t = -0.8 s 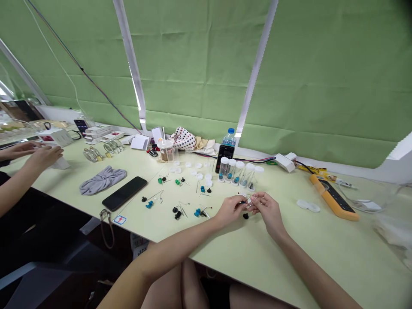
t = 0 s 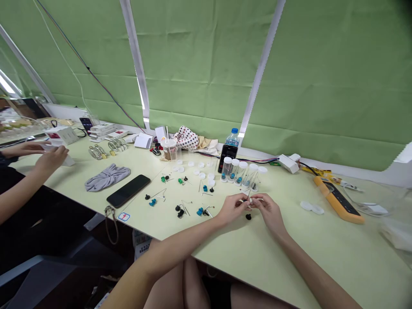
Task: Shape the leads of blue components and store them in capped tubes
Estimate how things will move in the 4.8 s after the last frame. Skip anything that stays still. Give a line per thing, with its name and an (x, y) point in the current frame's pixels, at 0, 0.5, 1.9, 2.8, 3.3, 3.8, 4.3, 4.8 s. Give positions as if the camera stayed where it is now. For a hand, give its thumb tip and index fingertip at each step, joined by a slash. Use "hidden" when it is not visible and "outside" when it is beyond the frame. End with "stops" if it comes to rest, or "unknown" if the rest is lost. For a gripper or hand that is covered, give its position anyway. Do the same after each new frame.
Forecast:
left hand: (251, 203)/(252, 204) (250, 202)/(250, 203) (250, 203)/(249, 203) (250, 202)/(248, 201) (245, 196)/(244, 197) (245, 197)/(243, 198) (246, 204)/(250, 202) (254, 213)/(253, 207)
right hand: (255, 200)/(253, 199) (254, 203)/(249, 203) (255, 206)/(251, 201) (257, 203)/(251, 202) (249, 208)/(247, 196) (247, 211)/(243, 202) (252, 211)/(244, 210) (263, 200)/(259, 199)

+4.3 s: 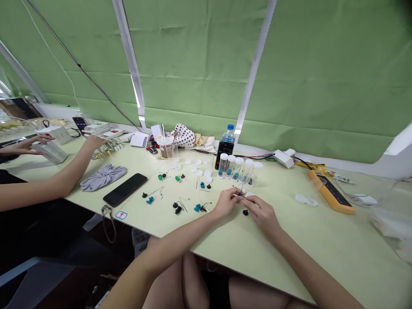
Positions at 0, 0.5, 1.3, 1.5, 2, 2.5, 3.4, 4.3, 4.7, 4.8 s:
blue component with metal lead: (240, 194) (246, 201) (237, 191) (239, 193) (243, 198) (241, 194) (241, 195) (243, 197) stops
left hand: (242, 199)/(246, 197) (249, 207)/(249, 202) (242, 195)/(239, 192) (244, 198)/(241, 195) (248, 202)/(248, 201) (245, 198)/(245, 197) (245, 200)/(244, 195) (247, 201)/(246, 196) (248, 205)/(245, 198) (249, 205)/(246, 198)
right hand: (247, 205)/(240, 204) (258, 194)/(255, 194) (247, 201)/(246, 206) (248, 200)/(248, 207) (250, 199)/(251, 206) (249, 198)/(245, 197) stops

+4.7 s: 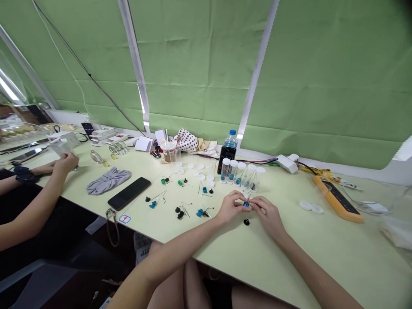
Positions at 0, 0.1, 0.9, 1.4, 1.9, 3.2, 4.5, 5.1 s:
blue component with metal lead: (247, 204) (247, 204) (247, 203) (246, 203) (238, 193) (238, 195) (245, 200) (246, 202)
black round component: (247, 222) (247, 222) (247, 222) (247, 222) (247, 222) (253, 206) (250, 202) (250, 203)
left hand: (251, 211)/(248, 203) (251, 211)/(249, 204) (248, 208)/(248, 203) (246, 208)/(248, 203) (242, 197)/(241, 194) (237, 193)/(237, 193) (244, 201)/(246, 198) (246, 202)/(245, 201)
right hand: (253, 204)/(248, 204) (254, 204)/(249, 205) (254, 203)/(251, 206) (254, 204)/(249, 207) (253, 208)/(253, 213) (257, 204)/(253, 207) (255, 207)/(251, 205) (257, 210)/(249, 209)

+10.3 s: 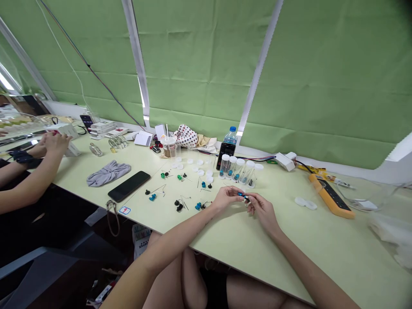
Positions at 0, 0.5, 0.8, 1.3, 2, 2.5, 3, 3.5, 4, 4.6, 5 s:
right hand: (252, 197)/(247, 199) (253, 197)/(247, 201) (252, 199)/(246, 206) (250, 199)/(246, 195) (248, 200)/(246, 198) (251, 199)/(248, 207) (248, 200)/(248, 194) (248, 201)/(247, 198) (248, 201)/(246, 199) (249, 201)/(245, 200) (246, 201)/(247, 196)

